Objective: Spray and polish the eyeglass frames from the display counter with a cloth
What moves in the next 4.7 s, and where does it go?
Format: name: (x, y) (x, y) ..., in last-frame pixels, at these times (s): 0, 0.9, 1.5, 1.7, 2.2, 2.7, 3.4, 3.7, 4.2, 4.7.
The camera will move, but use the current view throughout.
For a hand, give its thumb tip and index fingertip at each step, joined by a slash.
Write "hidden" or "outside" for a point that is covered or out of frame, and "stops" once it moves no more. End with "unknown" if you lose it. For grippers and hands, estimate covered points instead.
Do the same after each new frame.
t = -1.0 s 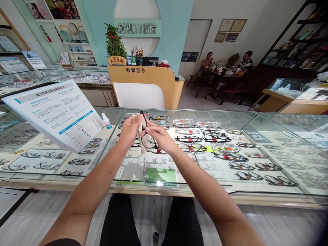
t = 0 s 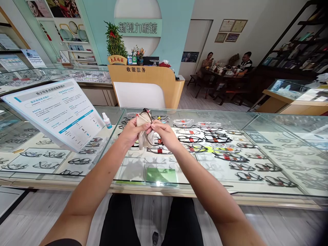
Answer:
dark-framed eyeglasses: (150, 125) (149, 126) (155, 120) (153, 121) (156, 120) (161, 117) (158, 119) (158, 119) (164, 114) (166, 115)
beige cleaning cloth: (144, 133) (143, 132) (142, 132) (145, 135) (151, 134) (154, 131) (144, 135) (131, 134) (134, 127) (123, 143)
right hand: (150, 124)/(148, 135) (150, 123)/(147, 134) (158, 116)/(153, 125) (155, 120)/(148, 125) (158, 118)/(151, 122) (165, 113)/(157, 119) (162, 115)/(155, 120) (161, 115)/(156, 121) (167, 111)/(162, 116) (169, 110)/(164, 113)

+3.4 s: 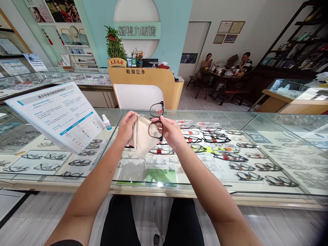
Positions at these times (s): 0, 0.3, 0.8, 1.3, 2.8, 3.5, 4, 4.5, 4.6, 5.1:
dark-framed eyeglasses: (156, 120) (156, 120) (162, 115) (165, 116) (175, 113) (160, 69) (159, 68) (166, 60) (167, 62) (165, 65)
beige cleaning cloth: (143, 136) (130, 135) (133, 128) (122, 143) (133, 145) stops
left hand: (138, 115)/(137, 119) (129, 111)/(128, 113) (120, 107)/(125, 107) (106, 121)/(110, 122) (172, 118)/(170, 94) (155, 81)/(127, 53) (150, 79)/(129, 56) (151, 81)/(134, 52) (151, 78)/(133, 53) (156, 78)/(136, 52)
right hand: (160, 116)/(153, 121) (159, 116)/(155, 122) (165, 112)/(160, 117) (167, 111)/(163, 114) (186, 107)/(177, 116) (171, 100)/(205, 61) (168, 81)/(187, 50) (179, 77)/(205, 36) (179, 78)/(207, 36) (177, 80)/(193, 52)

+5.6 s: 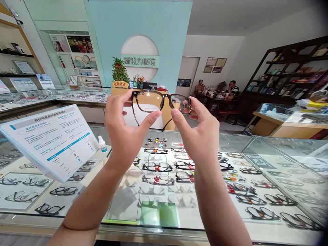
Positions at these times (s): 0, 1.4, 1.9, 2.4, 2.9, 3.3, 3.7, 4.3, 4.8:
left hand: (159, 112)/(137, 90) (163, 116)/(136, 91) (158, 113)/(137, 91) (155, 111)/(135, 92) (158, 111)/(132, 87) (159, 113)/(129, 88) (158, 110)/(134, 89) (161, 117)/(136, 91) (160, 120)/(137, 92)
right hand: (173, 111)/(180, 97) (172, 111)/(175, 105) (170, 110)/(187, 93) (166, 114)/(186, 85) (177, 110)/(189, 81) (187, 104)/(188, 83) (193, 103)/(188, 83) (199, 99)/(186, 94) (197, 99)/(187, 93)

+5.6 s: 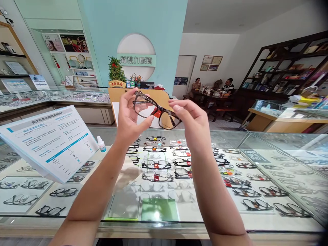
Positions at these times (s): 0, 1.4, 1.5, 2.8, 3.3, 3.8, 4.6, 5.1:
dark-framed eyeglasses: (157, 111) (160, 128) (162, 132) hidden hidden hidden (150, 153) (150, 152)
left hand: (155, 122)/(137, 89) (161, 127)/(158, 128) (160, 134)/(159, 135) unknown
right hand: (174, 106)/(170, 107) (166, 112)/(176, 128) (167, 112)/(183, 129) (160, 121)/(183, 133) (158, 122)/(179, 134) (160, 127)/(185, 144) (151, 155)/(156, 159) (152, 155)/(157, 159)

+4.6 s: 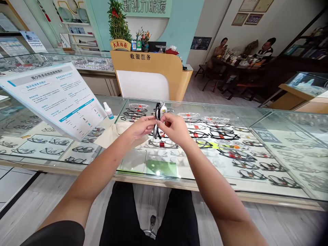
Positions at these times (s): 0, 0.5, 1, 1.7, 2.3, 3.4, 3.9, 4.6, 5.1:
dark-framed eyeglasses: (157, 120) (157, 119) (158, 115) (158, 114) (155, 114) (158, 112) (157, 114) (154, 111) (158, 113)
left hand: (162, 123)/(154, 123) (163, 122)/(155, 122) (162, 120)/(152, 122) (164, 121)/(154, 121) (159, 115)/(151, 119) (155, 124)/(156, 115) (156, 122)/(154, 116) (155, 113)/(150, 115) (158, 116)/(154, 118)
right hand: (158, 123)/(163, 127) (160, 123)/(164, 126) (149, 130)/(148, 130) (148, 130)/(148, 134) (152, 124)/(153, 126) (159, 119)/(161, 121) (157, 121)/(160, 122) (165, 114)/(168, 118) (161, 114)/(175, 100)

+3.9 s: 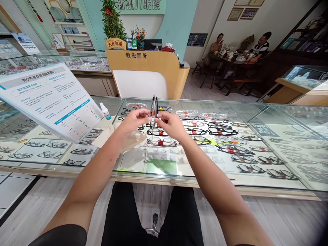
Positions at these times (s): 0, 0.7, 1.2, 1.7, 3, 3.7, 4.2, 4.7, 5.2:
dark-framed eyeglasses: (154, 113) (151, 110) (155, 112) (159, 112) (148, 103) (158, 108) (167, 103) stops
left hand: (153, 121)/(151, 115) (152, 112)/(147, 114) (155, 115)/(151, 117) (159, 118)/(154, 119) (150, 109)/(146, 111) (154, 116)/(153, 115) (115, 104)/(114, 97) (99, 105)/(95, 99) (98, 106)/(92, 100)
right hand: (154, 119)/(157, 121) (162, 113)/(165, 116) (158, 112)/(171, 98) (160, 114)/(173, 97) (166, 118)/(162, 110) (150, 121)/(151, 117) (156, 116)/(156, 112) stops

